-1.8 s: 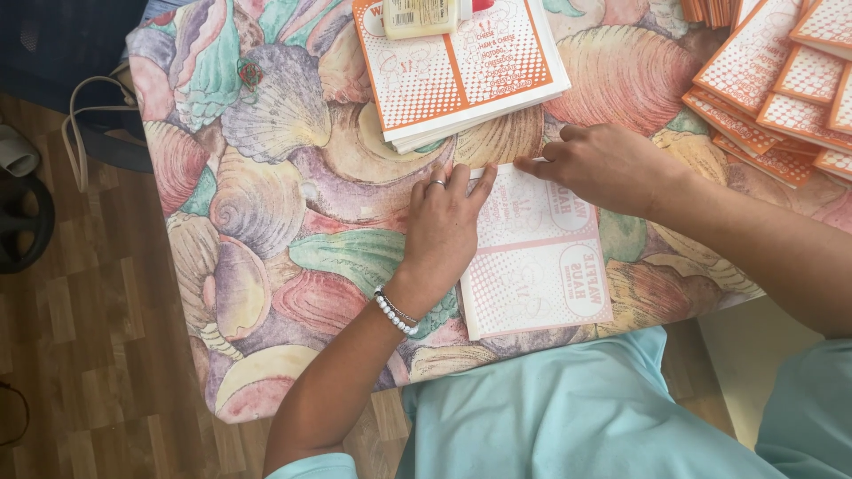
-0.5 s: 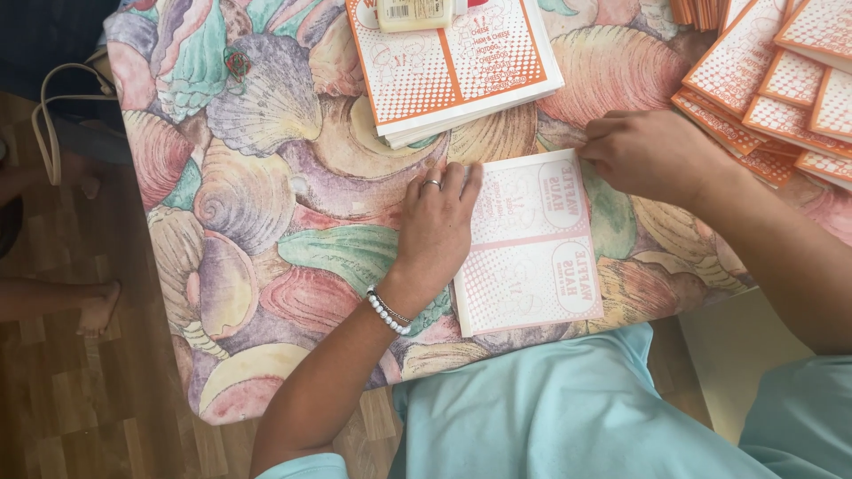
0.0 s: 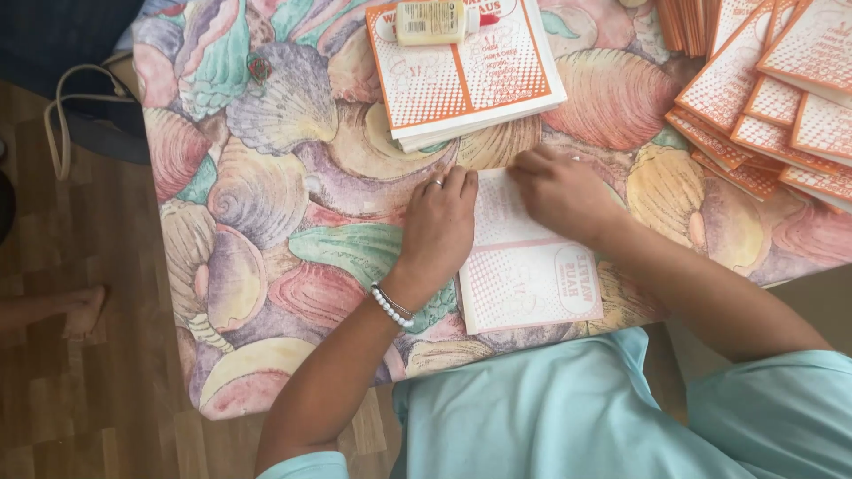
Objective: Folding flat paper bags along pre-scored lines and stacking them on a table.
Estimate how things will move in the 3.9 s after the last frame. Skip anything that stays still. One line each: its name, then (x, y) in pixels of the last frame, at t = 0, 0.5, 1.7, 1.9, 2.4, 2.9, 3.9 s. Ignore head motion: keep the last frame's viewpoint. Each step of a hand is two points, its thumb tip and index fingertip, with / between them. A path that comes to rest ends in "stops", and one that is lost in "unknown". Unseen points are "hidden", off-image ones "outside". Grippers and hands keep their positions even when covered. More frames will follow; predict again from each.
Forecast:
orange and white Waffle Haus paper bag: (528, 243) (528, 245) (502, 151) (498, 151) (513, 146) (502, 172) (524, 139)
left hand: (461, 199)/(474, 176) (470, 200)/(480, 177) (449, 162)/(446, 155) (446, 163)/(444, 153) (434, 164)/(440, 151) (403, 141)/(412, 141) (494, 129)/(484, 98)
right hand: (524, 183)/(517, 182) (501, 190)/(502, 192) (509, 129)/(524, 112) (518, 142)/(531, 111) (532, 138)/(546, 109) (550, 145)/(538, 138) (522, 134)/(540, 72)

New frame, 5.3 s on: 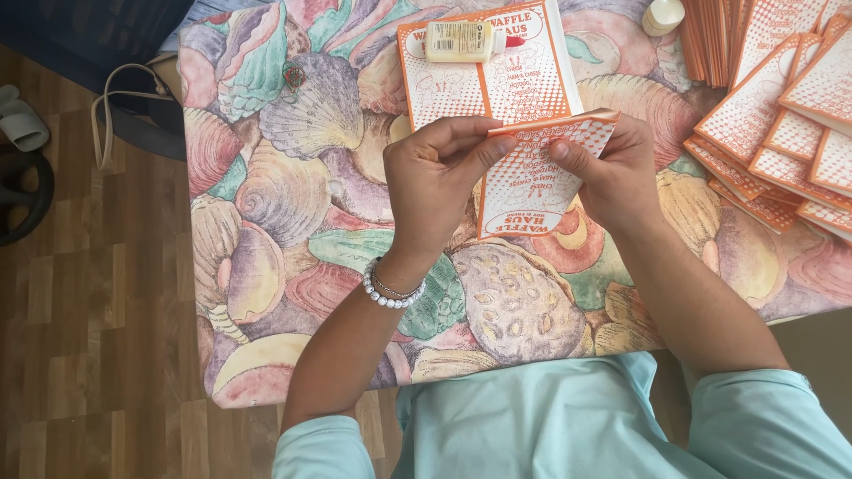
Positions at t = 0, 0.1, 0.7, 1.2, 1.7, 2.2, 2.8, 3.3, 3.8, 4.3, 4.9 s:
orange and white Waffle Haus paper bag: (539, 173) (539, 174) (526, 155) (504, 179) (500, 171) (528, 208) (502, 183) (534, 220) (524, 217) stops
left hand: (510, 139)/(499, 121) (511, 140)/(500, 124) (500, 142)/(492, 137) (485, 147)/(473, 149) (471, 144)/(461, 141) (489, 167)/(477, 171) (446, 174)/(439, 165) (472, 236)/(487, 215) (487, 255)/(494, 217) (487, 261)/(494, 215) (486, 262)/(496, 208)
right hand: (545, 144)/(551, 133) (547, 145)/(551, 133) (554, 154)/(569, 145) (551, 179)/(556, 155) (558, 148)/(562, 134) (588, 138)/(593, 135) (464, 210)/(465, 204) (516, 261)/(510, 257) (518, 261)/(515, 253) (566, 240)/(554, 242) (529, 209)/(509, 202)

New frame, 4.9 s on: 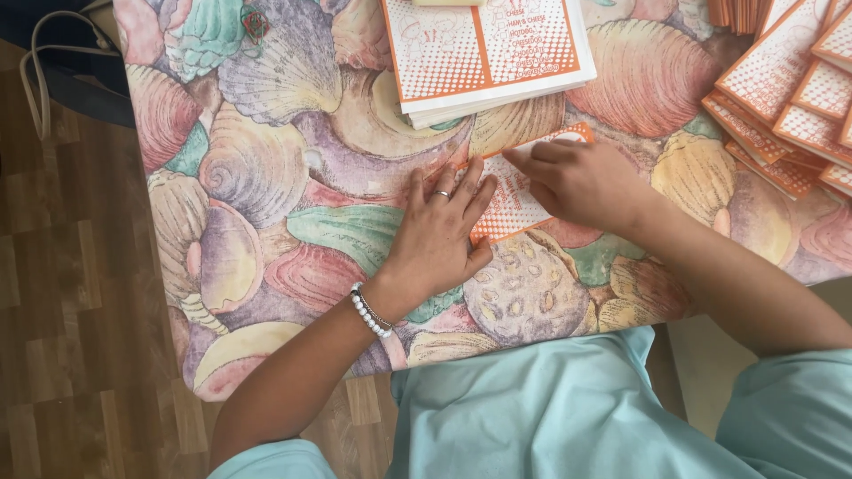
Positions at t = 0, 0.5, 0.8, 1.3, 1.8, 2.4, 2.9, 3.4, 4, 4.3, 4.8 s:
orange and white Waffle Haus paper bag: (522, 186) (529, 180) (530, 181) (526, 184) (522, 180) (526, 182) (523, 185) (540, 190) (665, 91) (847, 49) outside
left hand: (484, 238)/(494, 178) (490, 239)/(500, 180) (489, 241)/(505, 185) (493, 240)/(482, 180) (485, 240)/(481, 183) (487, 243)/(489, 189) (488, 228)/(484, 185) (510, 167)/(495, 159) (570, 107)/(555, 125) (603, 132)/(591, 86) (446, 104)/(449, 91)
right hand: (532, 179)/(509, 171) (591, 135)/(594, 155) (549, 238)/(538, 223) (595, 209)/(590, 208) (534, 168)/(511, 147) (575, 227)/(573, 227) (548, 159)/(520, 141) (545, 157)/(533, 131) (666, 130)/(728, 37) outside (527, 97)/(519, 52)

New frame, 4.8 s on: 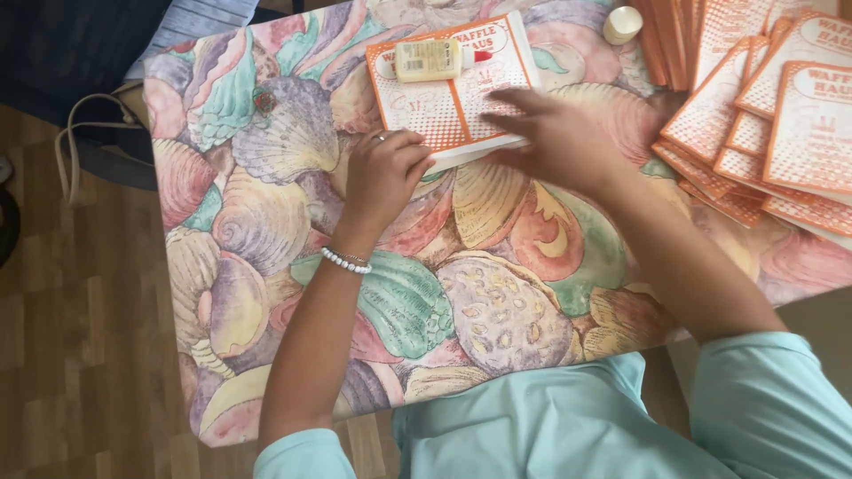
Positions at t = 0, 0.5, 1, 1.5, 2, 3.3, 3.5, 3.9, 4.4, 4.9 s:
orange and white Waffle Haus paper bag: (454, 88) (450, 87) (449, 94) (443, 96) (443, 98) (466, 50) (438, 0) (442, 17) (455, 142) (460, 148)
small glue bottle with red tip: (434, 60) (434, 60) (434, 60) (434, 60) (434, 60) (443, 97) (419, 61) (423, 64) stops
left hand: (428, 161)/(430, 150) (417, 134)/(388, 107) (411, 138)/(405, 135) (411, 138)/(389, 123) (399, 131)/(396, 129) (395, 58)/(372, 75) outside/(354, 20) (354, 20)/(340, 44) (358, 147)/(366, 142) (370, 170)/(382, 167)
right hand: (496, 153)/(486, 117) (445, 138)/(452, 132) (454, 139)/(445, 137) (447, 121)/(449, 122) (434, 145)/(440, 139) (481, 103)/(465, 78) (435, 80)/(416, 62) (503, 55)/outside (503, 152)/(517, 124) (513, 161)/(528, 135)

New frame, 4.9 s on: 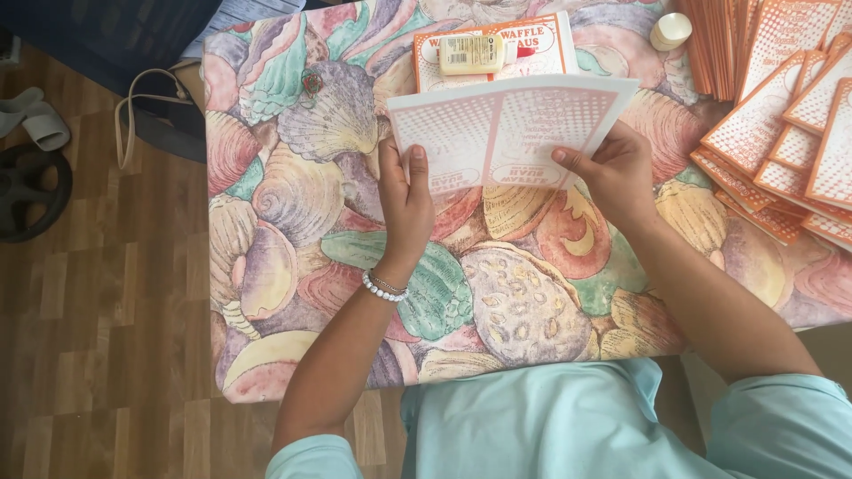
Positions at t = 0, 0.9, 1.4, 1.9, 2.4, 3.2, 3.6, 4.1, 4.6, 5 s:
orange and white Waffle Haus paper bag: (498, 136) (503, 141) (501, 137) (501, 133) (491, 144) (522, 252) stops
left hand: (412, 146)/(422, 146) (420, 155)/(427, 147) (418, 151)/(428, 145) (422, 154)/(429, 149) (422, 164)/(430, 167) (448, 200)/(454, 189) (451, 201)/(454, 198) (447, 201)/(452, 203) (441, 203)/(446, 204) (447, 205)/(461, 204)
right hand: (549, 154)/(566, 130) (556, 154)/(572, 130) (554, 156)/(568, 135) (558, 128)/(636, 56) (477, 104)/(501, 109) (501, 195)/(496, 190) (500, 193)/(495, 187) (525, 186)/(514, 190) (524, 191)/(511, 191) (525, 201)/(510, 199)

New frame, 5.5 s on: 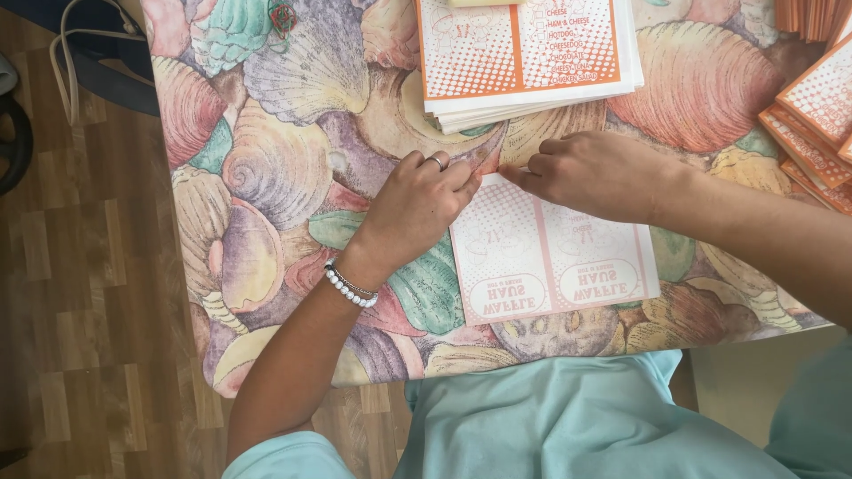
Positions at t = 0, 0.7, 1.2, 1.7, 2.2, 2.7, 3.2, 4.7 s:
left hand: (461, 184)/(478, 181) (464, 188)/(469, 182) (439, 195)/(440, 196) (474, 216)/(490, 175) (477, 217)/(497, 174) (492, 213)/(525, 170) (496, 212)/(527, 167) (468, 211)/(487, 173)
right hand: (558, 180)/(522, 174) (562, 179)/(514, 175) (559, 184)/(509, 178) (560, 182)/(533, 175) (588, 172)/(573, 166) (612, 170)/(602, 166) (611, 171)/(591, 163) (522, 188)/(512, 187)

